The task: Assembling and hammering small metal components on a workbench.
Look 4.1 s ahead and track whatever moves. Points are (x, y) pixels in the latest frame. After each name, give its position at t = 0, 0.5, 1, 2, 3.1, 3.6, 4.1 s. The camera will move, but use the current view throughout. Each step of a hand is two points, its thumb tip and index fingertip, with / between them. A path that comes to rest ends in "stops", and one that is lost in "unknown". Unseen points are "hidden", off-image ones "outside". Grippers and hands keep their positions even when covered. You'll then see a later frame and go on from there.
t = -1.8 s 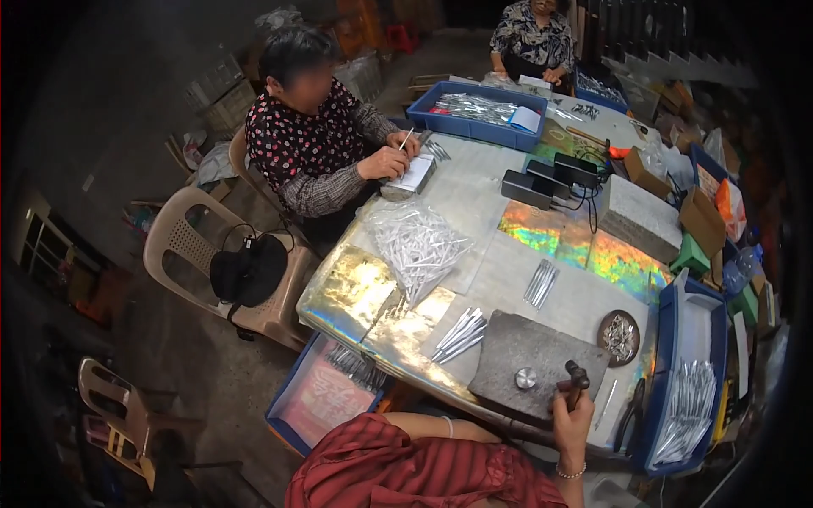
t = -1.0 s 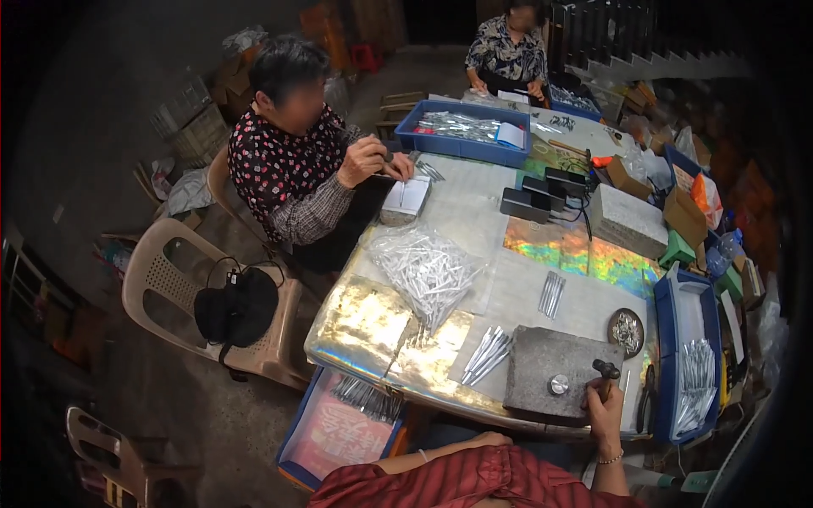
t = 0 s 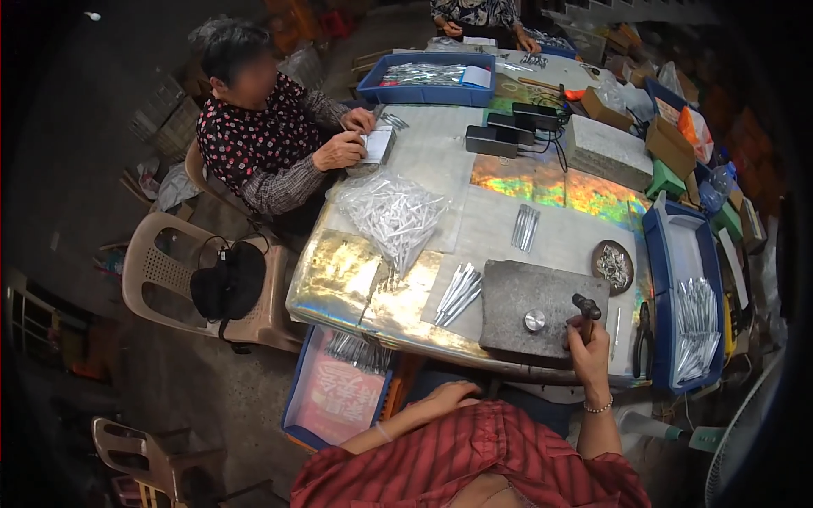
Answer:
small ball-peen hammer with wooden handle: (586, 321) (587, 324) (584, 330) (584, 324) (506, 366) (576, 338) (576, 323)
slim silver metal shaft: hidden hidden hidden (456, 295) (460, 367) (468, 327) (479, 317)
left hand: (477, 402)/(478, 392) (439, 320)/(441, 314) (449, 277)/(450, 266) (462, 296)/(460, 280) (459, 372)/(460, 363) (479, 335)/(472, 322) (491, 326)/(487, 316)
right hand: (572, 329)/(571, 327) (573, 330)/(571, 327) (569, 336)/(569, 333) (572, 331)/(571, 327) (489, 385)/(484, 376) (560, 345)/(558, 344) (562, 332)/(560, 329)

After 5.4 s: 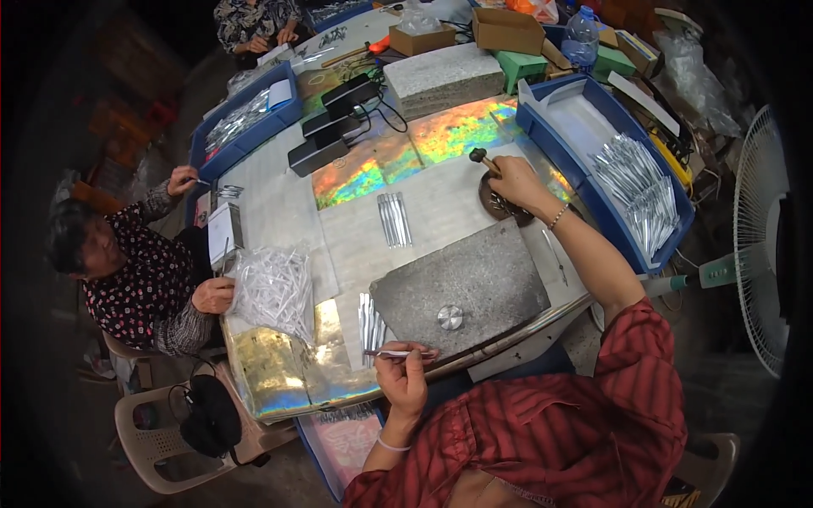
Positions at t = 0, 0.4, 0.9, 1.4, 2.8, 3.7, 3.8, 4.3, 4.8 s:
small ball-peen hammer with wooden handle: (490, 166) (525, 183) (516, 271) (519, 282) (499, 285) (528, 196) (526, 187) (501, 180) (514, 170)
slim silver metal shaft: (398, 354) (402, 355) (408, 343) (411, 354) (411, 339) (408, 346) (406, 346) (414, 349) (417, 342)
left hand: (415, 354)/(405, 348) (420, 357)/(414, 351) (424, 344)/(418, 338) (428, 353)/(422, 350) (429, 340)/(425, 335) (425, 347)/(418, 341) (425, 347)/(418, 341) (433, 352)/(430, 347) (433, 347)/(432, 341)
right hand: (497, 180)/(500, 176) (524, 196)/(532, 194) (515, 286)/(522, 282) (513, 292)/(524, 293) (505, 305)/(507, 282) (532, 213)/(533, 205) (531, 204)/(532, 198) (515, 192)/(516, 189) (518, 181)/(525, 179)

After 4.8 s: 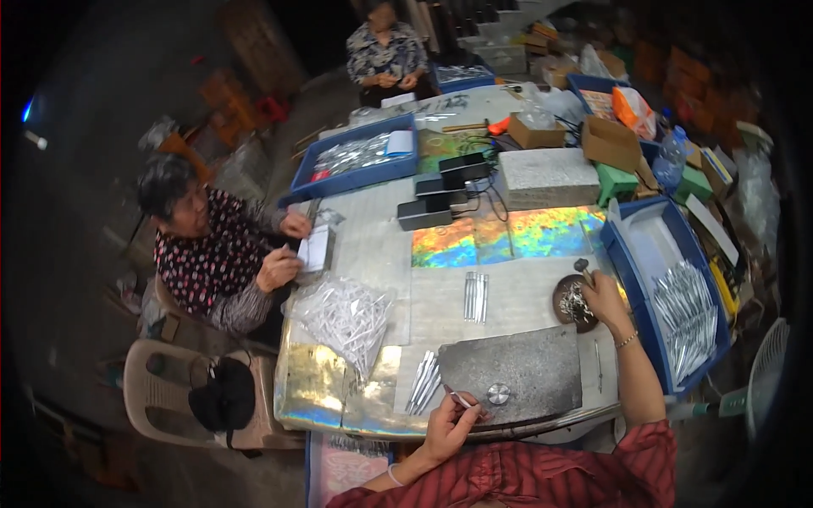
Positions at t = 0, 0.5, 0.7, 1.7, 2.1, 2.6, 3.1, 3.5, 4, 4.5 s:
small ball-peen hammer with wooden handle: (587, 276) (600, 275) (594, 318) (570, 372) (561, 378) (546, 383) (546, 376) stops
slim silver metal shaft: (462, 401) (451, 398) (458, 398) (543, 406) (532, 409) (520, 414) (522, 408) (513, 401) (505, 407) (498, 410)
left hand: (475, 409)/(475, 404) (463, 406)/(463, 397) (471, 409)/(472, 397) (429, 484)/(419, 484) outside outside unknown
right hand: (587, 286)/(593, 285) (595, 290)/(596, 287) (578, 337)/(579, 335) (556, 378)/(553, 379) (545, 382)/(547, 385) (531, 393)/(532, 392) stops

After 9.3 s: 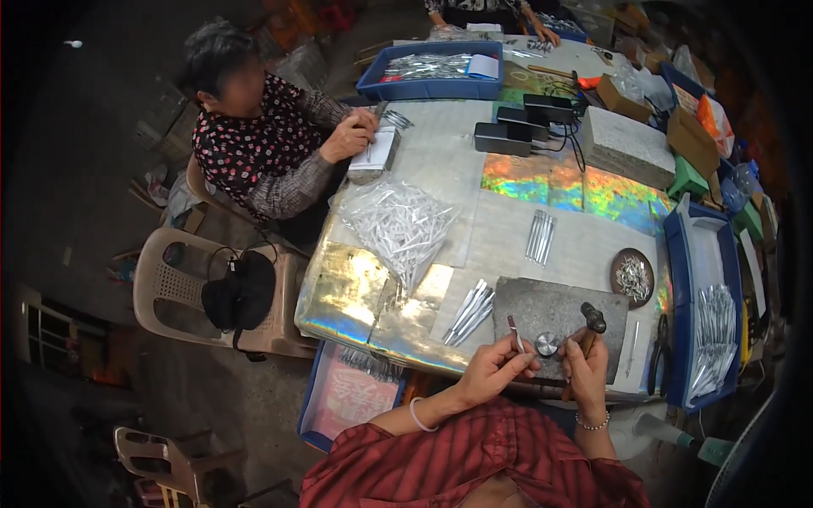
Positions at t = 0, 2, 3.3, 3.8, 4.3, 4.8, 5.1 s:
small ball-peen hammer with wooden handle: (588, 337) (576, 333) (576, 333) (572, 335) (577, 326) stops

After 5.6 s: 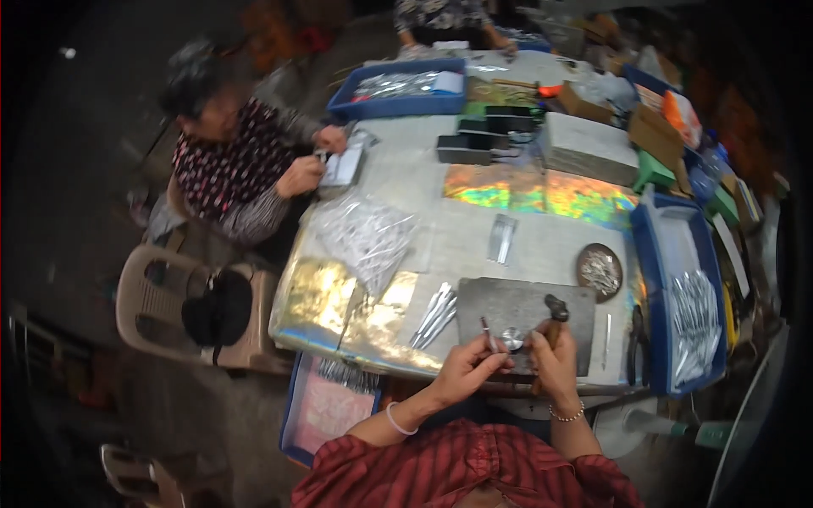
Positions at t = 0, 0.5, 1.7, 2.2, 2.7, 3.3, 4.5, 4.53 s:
slim silver metal shaft: (490, 339) (472, 332) (477, 326) (476, 329) (477, 328) (476, 330) (491, 326) (491, 327)
left hand: (499, 358)/(504, 352) (491, 345)/(495, 341) (482, 331)/(489, 329) (486, 337)/(490, 332) (487, 336)/(491, 331) (486, 337)/(490, 333) (491, 329)/(496, 324) (491, 330)/(497, 324)
right hand: (536, 335)/(539, 334) (535, 329)/(536, 334) (520, 335)/(518, 339) stops

